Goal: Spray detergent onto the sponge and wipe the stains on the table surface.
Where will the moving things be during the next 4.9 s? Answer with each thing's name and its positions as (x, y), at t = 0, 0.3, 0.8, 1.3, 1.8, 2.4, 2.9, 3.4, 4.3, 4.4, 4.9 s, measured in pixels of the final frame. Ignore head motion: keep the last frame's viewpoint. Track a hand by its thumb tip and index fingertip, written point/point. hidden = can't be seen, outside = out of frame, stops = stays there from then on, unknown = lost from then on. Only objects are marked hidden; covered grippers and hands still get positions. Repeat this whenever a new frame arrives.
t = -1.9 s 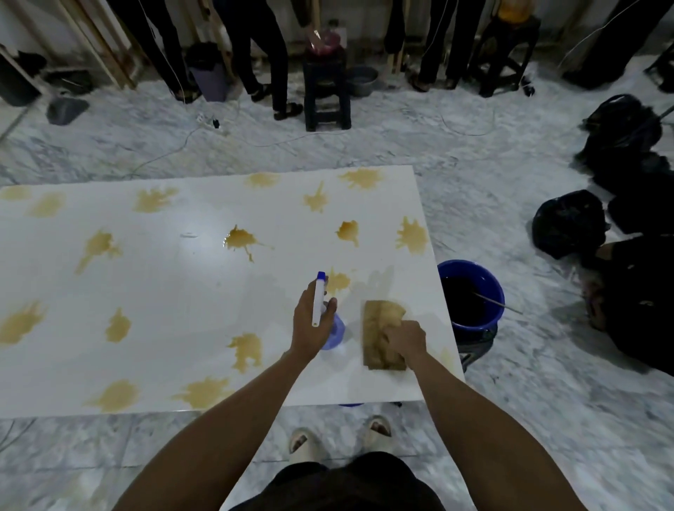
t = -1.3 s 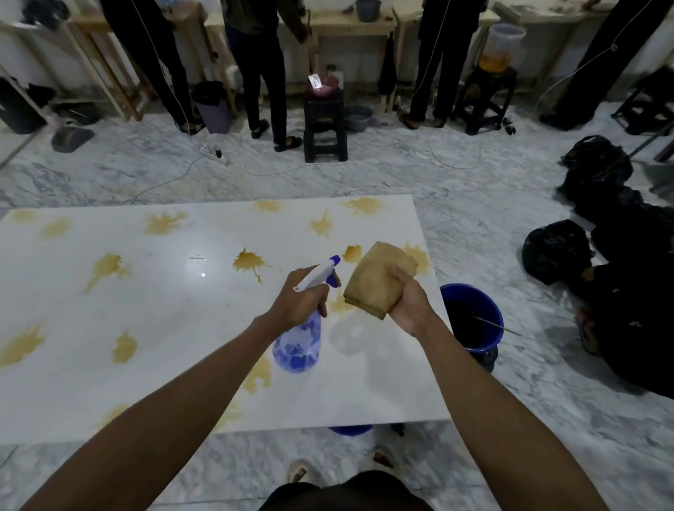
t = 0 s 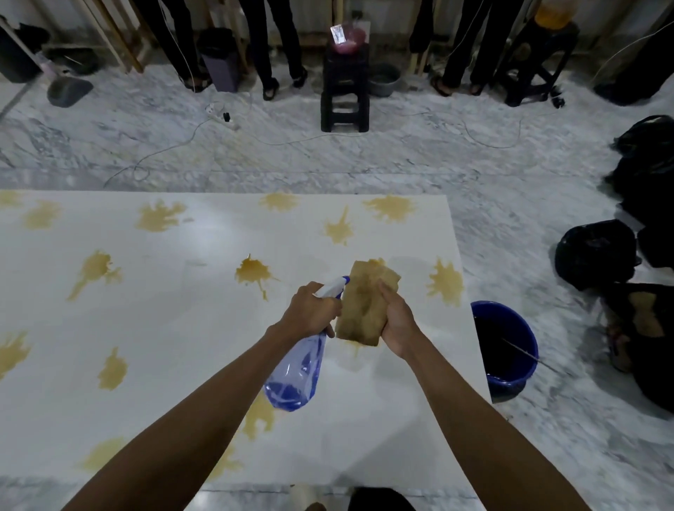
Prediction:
blue spray bottle: (299, 361) (310, 343) (298, 335) (276, 434) (256, 422) (262, 294) (242, 369) outside (176, 381) (177, 356) (179, 336)
tan sponge cloth: (365, 302) (375, 308) (372, 249) (368, 364) (376, 335) (344, 218) (335, 300) (298, 425) (267, 310) (275, 247) (266, 238)
left hand: (339, 305)/(337, 312) (327, 289)/(337, 294) (312, 284)/(322, 290) (300, 375)/(312, 379) (288, 357)/(294, 370) (279, 251)/(286, 254) (262, 321)/(271, 327) (235, 434)/(237, 451) (201, 311)/(208, 317) (197, 290)/(207, 296) (200, 280)/(209, 284)
right hand: (376, 283)/(359, 288) (371, 288)/(367, 296) (354, 260)/(356, 241) (350, 379)/(351, 351) (376, 317)/(372, 315) (328, 230)/(329, 213) (316, 313)/(320, 291) (300, 407)/(298, 404) (266, 282)/(263, 292) (269, 251)/(275, 260) (248, 251)/(252, 236)

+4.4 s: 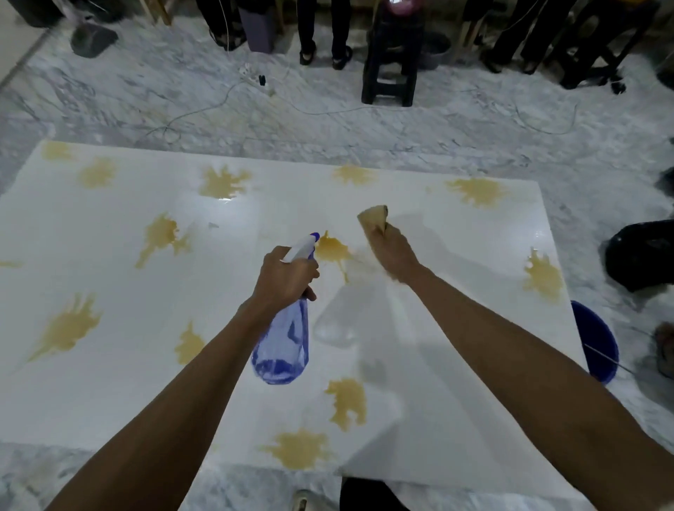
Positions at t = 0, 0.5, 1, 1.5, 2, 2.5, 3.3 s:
blue spray bottle: (283, 335) (271, 311) (232, 431) outside (231, 320) (222, 362) (120, 484)
tan sponge cloth: (375, 224) (342, 214) (347, 312) (332, 402) (323, 188) (328, 285) (264, 374)
left hand: (310, 266)/(311, 273) (296, 254)/(299, 260) (268, 365)/(274, 366) (250, 444)/(260, 435) (262, 255)/(268, 263) (256, 302)/(261, 309) (182, 402)/(188, 413)
right hand: (369, 228)/(368, 238) (323, 227)/(325, 210) (322, 326)/(329, 302) (312, 409)/(318, 387) (325, 196)/(332, 206) (306, 301)/(312, 276) (277, 352)/(264, 348)

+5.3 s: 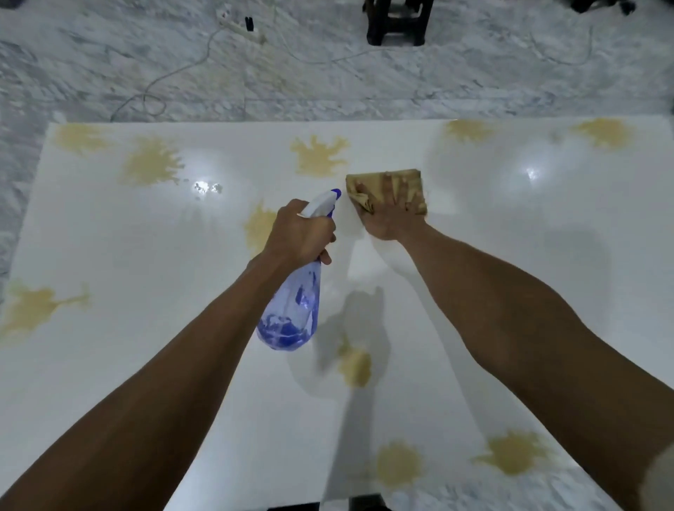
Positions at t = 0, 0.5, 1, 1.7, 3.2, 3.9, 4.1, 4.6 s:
blue spray bottle: (293, 299) (297, 457) outside (233, 291) (160, 350) (135, 368) (103, 451) outside
tan sponge cloth: (386, 193) (382, 352) (400, 384) (325, 167) (300, 139) (268, 273) (260, 347) (188, 490)
left hand: (322, 227)/(327, 233) (325, 367)/(323, 362) (349, 419)/(335, 385) (254, 220)/(262, 225) (192, 263)/(206, 273) (173, 287)/(183, 293) (145, 360)/(162, 361) outside
right hand: (354, 210)/(363, 183) (354, 383)/(349, 346) (400, 390)/(390, 375) (295, 180)/(301, 155) (278, 140)/(299, 142) (238, 300)/(240, 266) (227, 381)/(228, 342) (200, 452)/(178, 463)

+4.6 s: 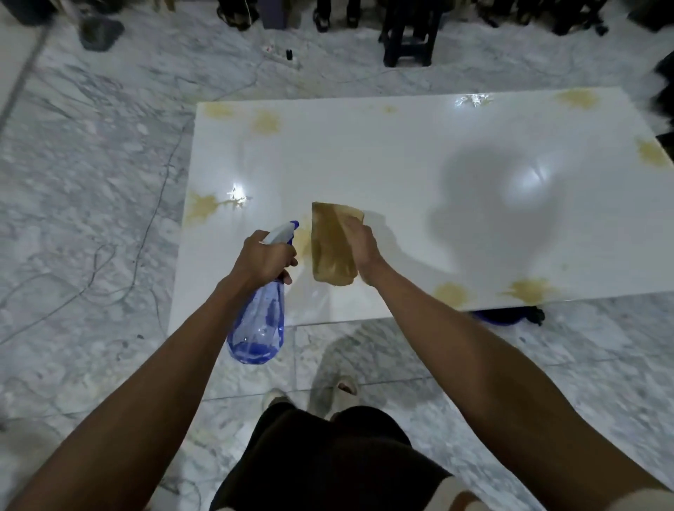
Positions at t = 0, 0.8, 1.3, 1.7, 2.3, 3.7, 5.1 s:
blue spray bottle: (260, 316) (178, 337) (217, 215) (232, 195) (221, 296) (185, 205) (116, 269)
tan sponge cloth: (336, 243) (268, 232) (292, 97) (298, 130) (301, 238) (257, 129) (222, 199)
left hand: (288, 254)/(294, 251) (219, 254)/(221, 268) (234, 156)/(240, 160) (242, 144)/(251, 153) (244, 243)/(251, 247) (192, 153)/(201, 162) (143, 195)/(160, 195)
right hand: (345, 217)/(330, 229) (284, 205)/(261, 213) (286, 95)/(292, 106) (276, 135)/(282, 124) (277, 248)/(282, 230) (239, 138)/(242, 126) (236, 173)/(221, 187)

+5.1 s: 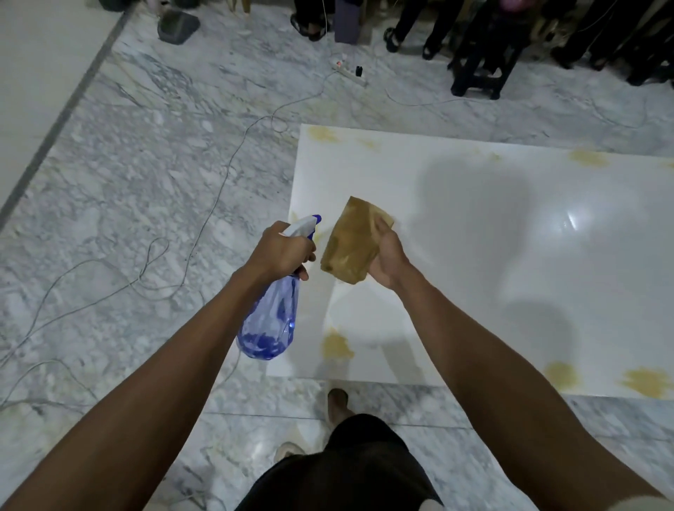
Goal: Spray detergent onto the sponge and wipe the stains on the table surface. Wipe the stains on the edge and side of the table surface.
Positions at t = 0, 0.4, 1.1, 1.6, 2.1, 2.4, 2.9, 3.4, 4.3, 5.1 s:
blue spray bottle: (272, 312) (275, 274) (242, 234) (229, 184) (224, 192) (223, 200) (224, 223) (217, 305) (156, 480) (97, 465)
tan sponge cloth: (353, 240) (341, 202) (310, 178) (315, 99) (317, 131) (315, 136) (313, 174) (307, 233) (296, 370) (280, 334)
left hand: (310, 240)/(318, 238) (307, 211)/(306, 225) (282, 172)/(282, 190) (258, 133)/(256, 149) (251, 151)/(252, 163) (253, 159)/(252, 169) (254, 181)/(256, 193) (247, 255)/(252, 261) (202, 414)/(216, 409) (158, 386)/(178, 383)
right hand: (376, 218)/(351, 227) (363, 180)/(336, 191) (327, 158)/(303, 169) (307, 96)/(314, 103) (295, 126)/(313, 125) (292, 131)/(309, 130) (289, 179)/(296, 172) (281, 239)/(290, 222) (266, 377)/(274, 352) (313, 315)/(283, 310)

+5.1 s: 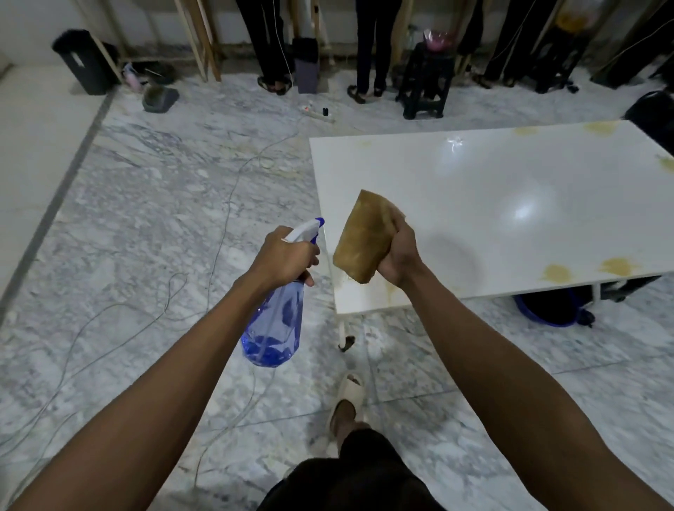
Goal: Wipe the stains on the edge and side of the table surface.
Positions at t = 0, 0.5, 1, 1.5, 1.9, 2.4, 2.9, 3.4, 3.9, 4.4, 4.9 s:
blue spray bottle: (276, 316) (296, 218) (286, 186) (257, 155) (261, 174) (260, 188) (261, 200) (262, 251) (268, 296) (266, 349) (242, 359)
tan sponge cloth: (364, 236) (347, 156) (324, 169) (319, 125) (320, 140) (323, 146) (326, 168) (332, 204) (340, 252) (352, 286) (349, 303)
left hand: (310, 252)/(319, 253) (322, 161)/(325, 173) (299, 138)/(302, 148) (267, 120)/(269, 130) (268, 145)/(270, 152) (271, 161)/(266, 161) (270, 169)/(266, 171) (272, 211)/(274, 216) (277, 250)/(278, 256) (277, 294)/(281, 301) (255, 295)/(260, 302)
right hand: (388, 211)/(362, 220) (371, 133)/(343, 141) (332, 140)/(318, 158) (308, 132)/(312, 124) (305, 132)/(322, 124) (309, 143)/(322, 129) (313, 165)/(326, 149) (318, 202)/(330, 183) (325, 250)/(338, 227) (336, 296)/(340, 266) (340, 283)/(342, 291)

